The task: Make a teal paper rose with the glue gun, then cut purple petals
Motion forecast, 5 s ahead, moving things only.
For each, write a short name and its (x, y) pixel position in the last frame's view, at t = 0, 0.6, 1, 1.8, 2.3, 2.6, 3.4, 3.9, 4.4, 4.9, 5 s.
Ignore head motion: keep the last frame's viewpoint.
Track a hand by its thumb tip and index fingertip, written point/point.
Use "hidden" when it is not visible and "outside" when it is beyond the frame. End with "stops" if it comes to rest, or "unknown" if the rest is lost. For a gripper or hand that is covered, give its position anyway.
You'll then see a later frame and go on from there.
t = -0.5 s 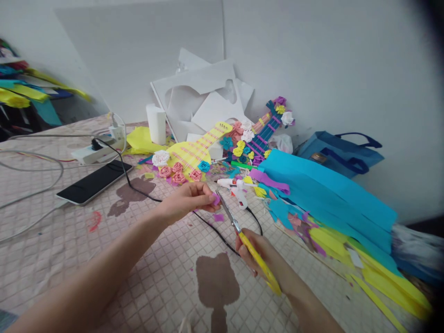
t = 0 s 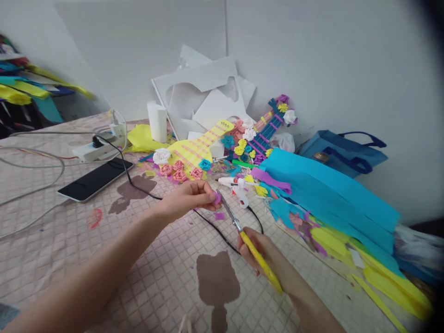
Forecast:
yellow and red handled scissors: (247, 241) (246, 240) (244, 238) (242, 237) (242, 237) (241, 236) (282, 238) (292, 234) (303, 235) stops
rounded purple paper petal: (217, 198) (217, 197) (220, 193) (220, 192) (219, 192) (219, 191) (204, 203) stops
small purple paper square: (220, 216) (220, 216) (220, 216) (220, 216) (220, 216) (220, 216) (220, 216) (223, 217) (231, 217) (242, 216) (243, 216)
left hand: (219, 197)/(212, 201) (220, 196)/(213, 201) (222, 191)/(217, 198) (222, 191)/(217, 197) (221, 191)/(217, 198) (221, 192)/(217, 198) (198, 198)/(196, 203) (223, 218)/(220, 220) (229, 211)/(232, 212) (232, 211)/(235, 206) (235, 212)/(235, 212)
right hand: (235, 245)/(246, 252) (233, 246)/(242, 251) (232, 239)/(238, 247) (228, 240)/(239, 245) (227, 240)/(240, 245) (227, 242)/(237, 245) (274, 236)/(278, 235) (288, 233)/(293, 224) (259, 216)/(249, 223) (241, 218)/(244, 223) (241, 219)/(244, 224)

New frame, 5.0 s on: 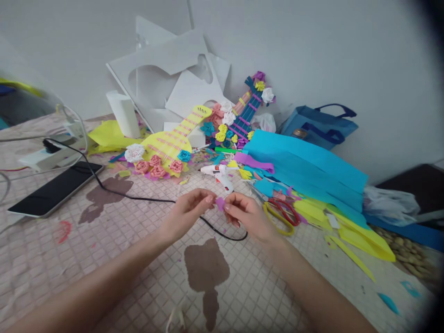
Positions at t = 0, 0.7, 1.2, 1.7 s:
small purple paper square: (220, 203) (217, 211) (218, 207) (222, 215)
left hand: (215, 200)/(216, 200) (218, 203)/(216, 205) (219, 210)/(216, 207) (216, 214)/(220, 216)

